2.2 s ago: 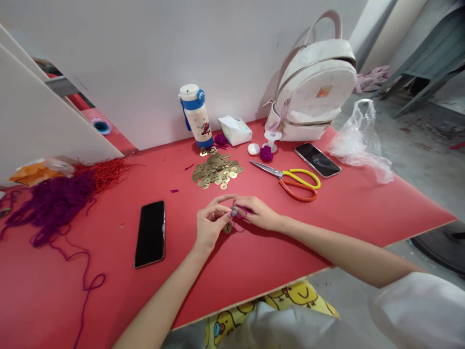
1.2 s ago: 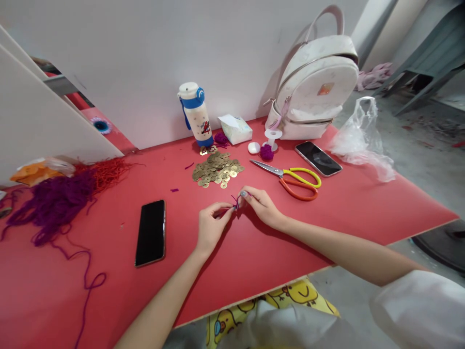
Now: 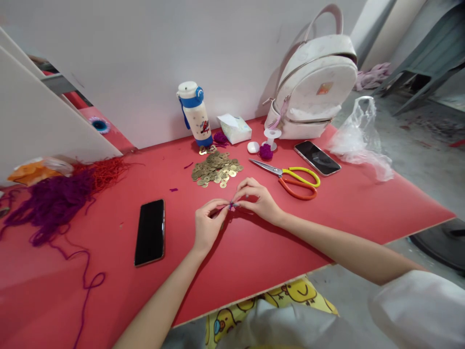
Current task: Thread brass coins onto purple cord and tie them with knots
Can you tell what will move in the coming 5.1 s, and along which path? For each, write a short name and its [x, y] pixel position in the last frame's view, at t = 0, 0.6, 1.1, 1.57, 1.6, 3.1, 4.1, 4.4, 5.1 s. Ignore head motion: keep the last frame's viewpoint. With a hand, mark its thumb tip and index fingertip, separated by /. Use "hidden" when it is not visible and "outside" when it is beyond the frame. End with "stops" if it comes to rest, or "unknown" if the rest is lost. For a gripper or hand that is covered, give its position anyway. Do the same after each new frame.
right hand: [233, 203]/[233, 203] [236, 197]/[235, 201] [234, 201]/[234, 201] [238, 192]/[237, 192] [237, 195]/[235, 193] [231, 211]/[233, 213] [233, 208]/[228, 207] [237, 197]/[235, 210] [250, 180]/[254, 199]

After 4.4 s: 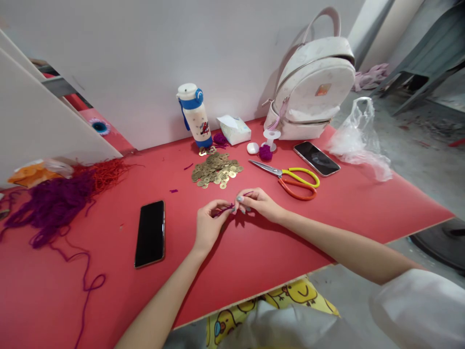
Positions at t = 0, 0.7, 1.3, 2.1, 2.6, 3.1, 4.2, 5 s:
right hand: [237, 198]/[235, 211] [250, 181]/[254, 200] [247, 178]/[244, 189] [234, 206]/[233, 211] [232, 210]/[233, 214] [233, 202]/[238, 211] [239, 194]/[238, 204] [235, 204]/[233, 204]

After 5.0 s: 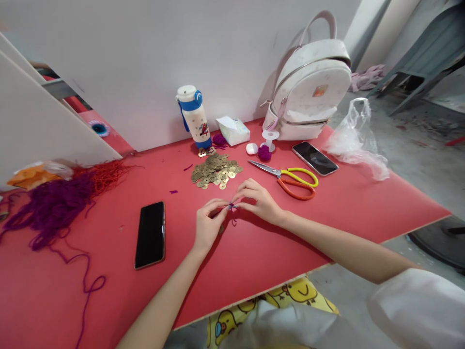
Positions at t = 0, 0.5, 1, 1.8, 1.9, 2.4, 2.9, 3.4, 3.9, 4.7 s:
left hand: [229, 207]/[232, 208] [230, 209]/[233, 210] [229, 207]/[231, 208] [236, 212]/[237, 214] [237, 214]/[237, 215] [230, 207]/[230, 208] [235, 210]/[231, 210] stops
right hand: [234, 204]/[233, 204] [232, 208]/[237, 207] [236, 196]/[238, 197] [231, 213]/[234, 216] [232, 212]/[236, 216] [233, 207]/[237, 211] [234, 206]/[238, 214] [234, 205]/[238, 214] [235, 202]/[241, 213] [240, 197]/[246, 208]

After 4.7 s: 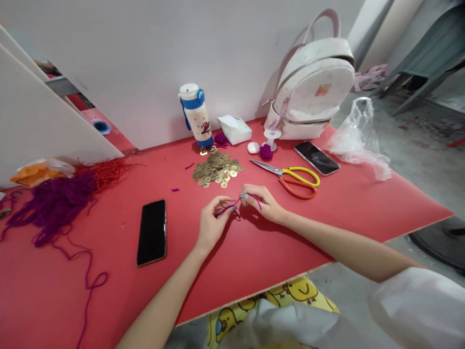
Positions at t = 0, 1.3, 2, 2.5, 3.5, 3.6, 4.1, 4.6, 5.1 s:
left hand: [235, 206]/[233, 204] [236, 212]/[237, 216] [234, 208]/[236, 211] [229, 204]/[230, 205] [231, 205]/[234, 205] [230, 204]/[232, 204] [229, 204]/[231, 203] [229, 205]/[231, 205] [235, 207]/[238, 207]
right hand: [242, 196]/[247, 207] [236, 202]/[236, 208] [236, 201]/[241, 210] [232, 223]/[232, 227] [240, 194]/[237, 204] [241, 195]/[239, 205] [240, 194]/[238, 198] [235, 208]/[232, 210] [237, 197]/[236, 202]

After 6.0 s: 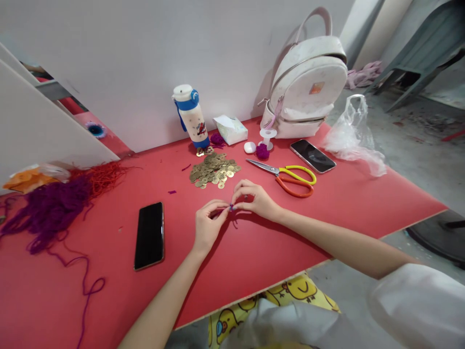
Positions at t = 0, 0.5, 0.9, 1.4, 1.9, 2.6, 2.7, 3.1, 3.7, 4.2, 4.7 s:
right hand: [230, 206]/[233, 206] [231, 206]/[236, 204] [233, 196]/[237, 194] [234, 200]/[235, 193] [229, 211]/[229, 210] [232, 209]/[235, 212] [233, 208]/[234, 211] [232, 202]/[235, 207] [232, 200]/[243, 210] [238, 191]/[246, 202] [243, 182]/[236, 190]

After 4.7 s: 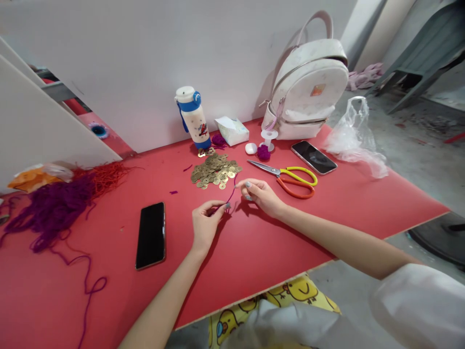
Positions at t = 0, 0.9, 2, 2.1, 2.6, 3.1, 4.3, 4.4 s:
purple cord with brass coin: [228, 204] [233, 212] [231, 213] [231, 213] [233, 205] stops
left hand: [228, 205]/[228, 205] [232, 211]/[233, 216] [230, 208]/[231, 209] [228, 208]/[230, 207] [232, 207]/[235, 206] stops
right hand: [245, 183]/[238, 191] [234, 202]/[234, 208] [232, 221]/[233, 226] [232, 223]/[232, 228] [240, 199]/[242, 210] [240, 199]/[240, 210] [233, 202]/[237, 202] [234, 199]/[236, 200]

